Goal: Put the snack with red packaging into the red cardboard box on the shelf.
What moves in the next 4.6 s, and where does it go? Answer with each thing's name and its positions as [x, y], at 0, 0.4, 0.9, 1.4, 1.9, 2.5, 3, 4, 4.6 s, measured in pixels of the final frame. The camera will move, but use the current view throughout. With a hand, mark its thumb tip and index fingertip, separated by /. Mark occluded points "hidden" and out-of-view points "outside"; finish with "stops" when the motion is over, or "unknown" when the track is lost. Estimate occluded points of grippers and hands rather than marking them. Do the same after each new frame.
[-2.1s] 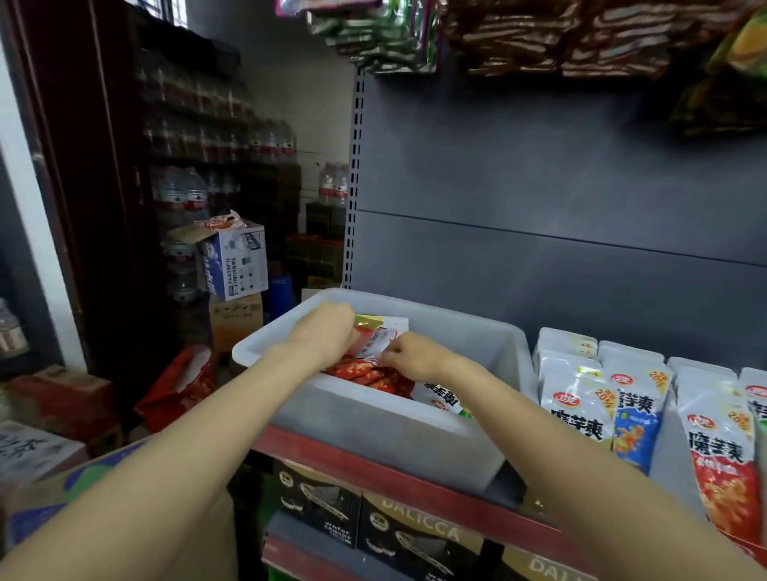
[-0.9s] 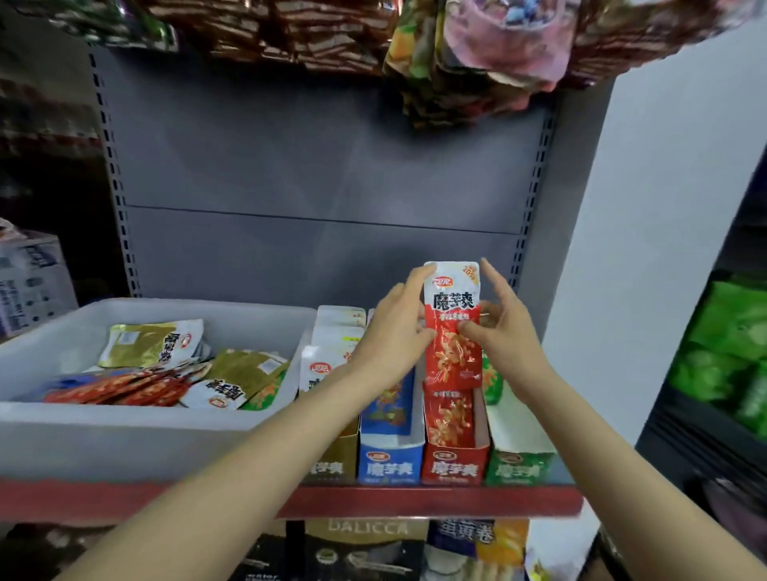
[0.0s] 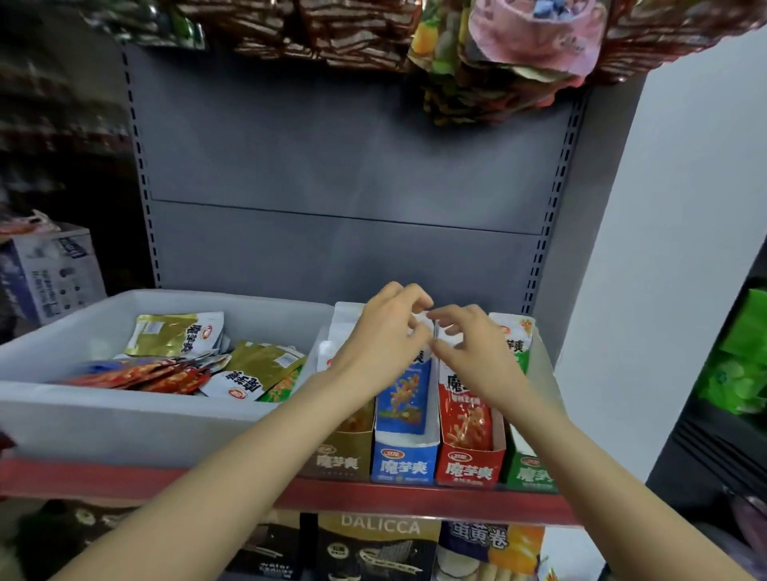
red snack packet: hidden hidden [158, 376] [175, 325] [344, 318] [472, 356] [468, 401] [447, 392] [447, 392]
red snack packet: hidden hidden hidden hidden hidden hidden hidden [167, 376] [229, 312]
left hand: [420, 317]/[431, 300] [211, 315]/[221, 303] [145, 376]/[126, 377] [193, 320]/[194, 313] [332, 308]/[324, 266] [453, 348]/[449, 331] [448, 350]/[455, 332] [149, 349]/[124, 356] [210, 310]/[203, 261]
right hand: [430, 337]/[425, 310] [246, 328]/[236, 319] [186, 355]/[183, 339] [207, 311]/[228, 287] [368, 297]/[362, 257] [480, 337]/[490, 290] [467, 359]/[458, 334] [187, 344]/[208, 358] [267, 285]/[263, 265]

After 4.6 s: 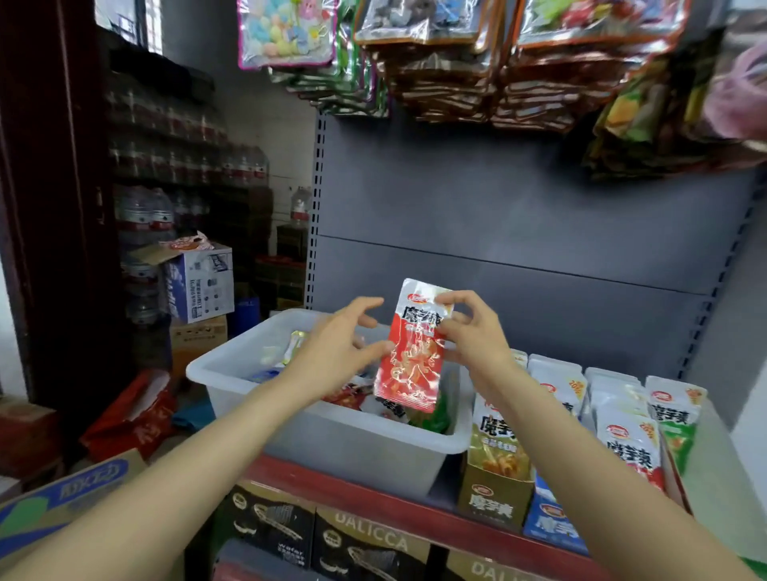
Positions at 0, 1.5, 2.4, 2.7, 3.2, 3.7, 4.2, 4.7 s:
red snack packet: [413, 345] [634, 469] [634, 469] [634, 469] [634, 469] [634, 469] [634, 469] hidden
red snack packet: hidden [322, 392] [322, 392] [333, 388] [344, 354] [488, 340] [658, 409] [658, 468]
left hand: [396, 341]/[388, 296] [535, 359]/[545, 345] [307, 383]/[299, 375] [334, 398]/[313, 374] [346, 354]/[339, 347] [473, 361]/[468, 345] [629, 427]/[612, 400] [637, 425]/[631, 371]
right hand: [436, 323]/[435, 304] [559, 369]/[542, 357] [334, 391]/[351, 394] [344, 390]/[354, 369] [371, 350]/[375, 352] [505, 305]/[507, 307] [661, 376]/[671, 374] [653, 427]/[651, 395]

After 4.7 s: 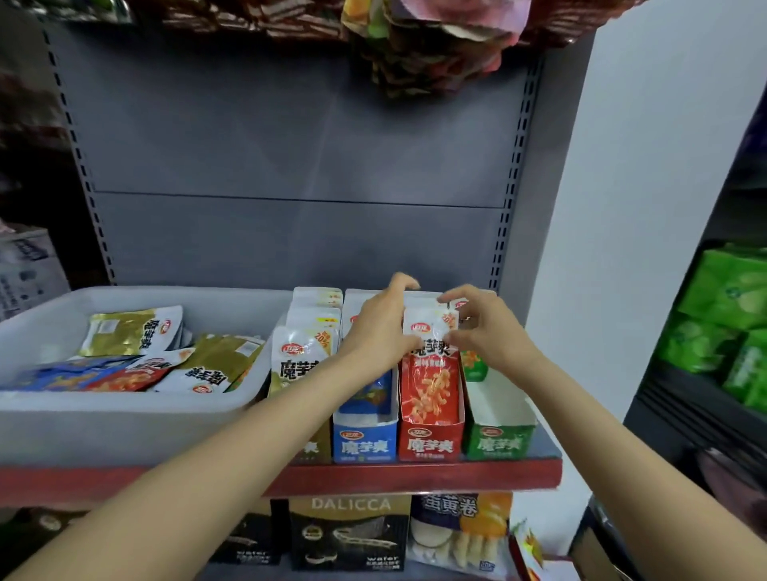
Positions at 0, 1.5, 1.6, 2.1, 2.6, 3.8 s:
red snack packet: [138, 373] [133, 372] [130, 363] [161, 293] [403, 306] [432, 368]
left hand: [426, 337]/[420, 288] [116, 388]/[117, 373] [122, 383]/[127, 363] [172, 290]/[161, 236] [401, 325]/[389, 227] [422, 408]/[417, 293]
right hand: [443, 336]/[439, 307] [148, 353]/[167, 337] [149, 357]/[163, 336] [198, 275]/[210, 224] [407, 294]/[433, 224] [432, 349]/[425, 293]

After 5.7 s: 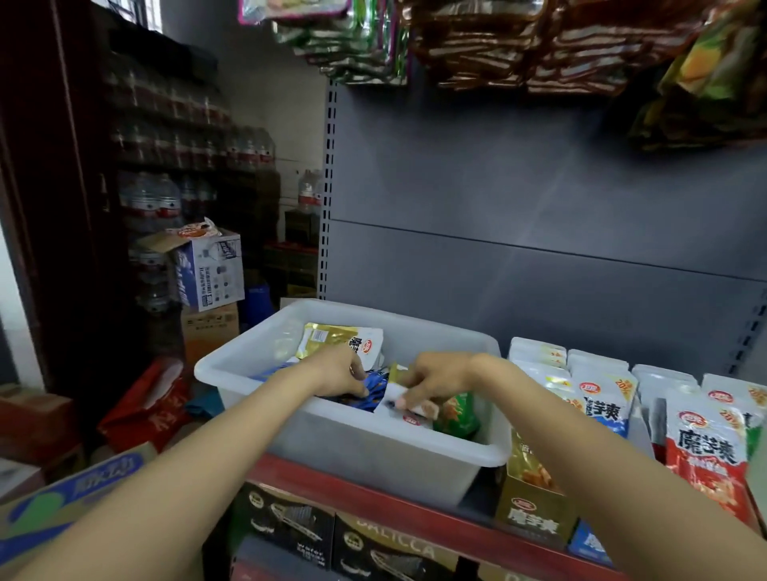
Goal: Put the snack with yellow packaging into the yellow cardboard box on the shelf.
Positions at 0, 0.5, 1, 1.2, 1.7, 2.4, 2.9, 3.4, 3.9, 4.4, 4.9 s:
yellow snack packet: [405, 399] [446, 324] [599, 347] [576, 379] [552, 437] [549, 433] [549, 433] [549, 433] hidden hidden hidden
yellow snack packet: hidden [421, 409] hidden hidden hidden [410, 397] [434, 341] [564, 341] [577, 429] [571, 450] [567, 462]
left hand: [368, 390]/[364, 383] [421, 337]/[419, 340] [546, 380]/[543, 364] [527, 394]/[526, 384] [526, 395]/[522, 378] [374, 397]/[359, 390] [396, 360]/[397, 352] [512, 378]/[500, 365] [522, 394]/[527, 370] [524, 384]/[523, 379] [524, 390]/[523, 379]
right hand: [395, 403]/[419, 402] [467, 291]/[466, 281] [617, 333]/[631, 304] [587, 362]/[604, 337] [553, 402]/[552, 368] [420, 429]/[402, 401] [443, 295]/[442, 310] [576, 309]/[580, 298] [570, 385]/[574, 359] [553, 395]/[543, 358] [535, 371]/[526, 360]

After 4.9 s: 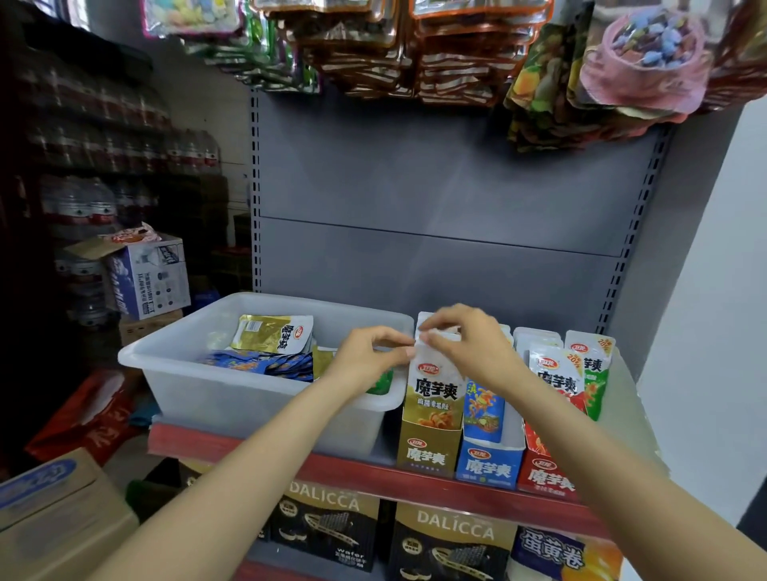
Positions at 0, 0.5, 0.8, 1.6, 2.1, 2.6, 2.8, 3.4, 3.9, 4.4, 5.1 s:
yellow snack packet: [324, 362] [324, 362] [312, 361] [362, 301] [455, 335] [437, 393] stops
yellow snack packet: [272, 333] [272, 333] [272, 333] [272, 333] [272, 333] [272, 333] [272, 333] [275, 332] [286, 339] [293, 337] [286, 315]
left hand: [416, 350]/[416, 341] [295, 359]/[285, 332] [291, 360]/[287, 358] [354, 313]/[353, 319] [424, 376]/[423, 344] [429, 367]/[429, 343] [431, 368]/[430, 342] [257, 355]/[259, 332] [278, 351]/[278, 312] [290, 351]/[291, 314] [274, 302]/[258, 323]
right hand: [421, 331]/[416, 324] [327, 382]/[317, 355] [337, 387]/[323, 378] [389, 279]/[389, 256] [472, 308]/[480, 302] [442, 357]/[432, 338] [438, 352]/[431, 345] [295, 342]/[289, 318] [292, 332]/[307, 327] [305, 331]/[313, 323] [298, 270]/[299, 293]

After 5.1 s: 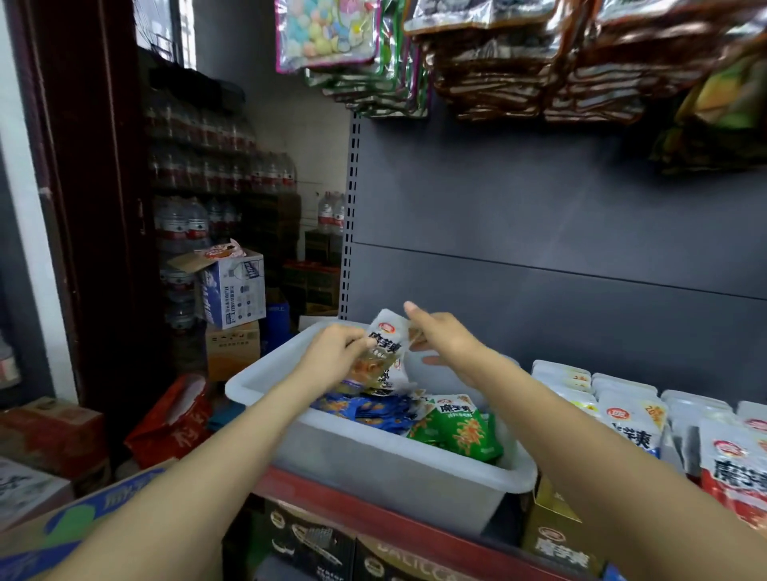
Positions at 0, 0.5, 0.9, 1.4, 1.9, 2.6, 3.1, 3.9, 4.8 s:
yellow snack packet: [379, 349] [532, 332] [618, 349] [607, 348] [553, 401] hidden hidden hidden hidden
yellow snack packet: hidden [387, 371] [387, 371] [387, 371] [387, 371] [387, 371] [373, 364] [564, 323] [617, 350]
left hand: [375, 339]/[357, 360] [519, 343]/[513, 318] [602, 465]/[581, 405] [597, 468]/[583, 422] [587, 462]/[587, 403] [397, 353]/[399, 349] [372, 364]/[371, 333] [544, 367]/[524, 300] [527, 384]/[569, 389]
right hand: [404, 306]/[400, 329] [574, 316]/[583, 316] [675, 329]/[685, 329] [662, 327]/[668, 326] [602, 388]/[579, 381] [430, 332]/[427, 335] [393, 351]/[395, 354] [588, 292]/[580, 286] [615, 306]/[599, 301]

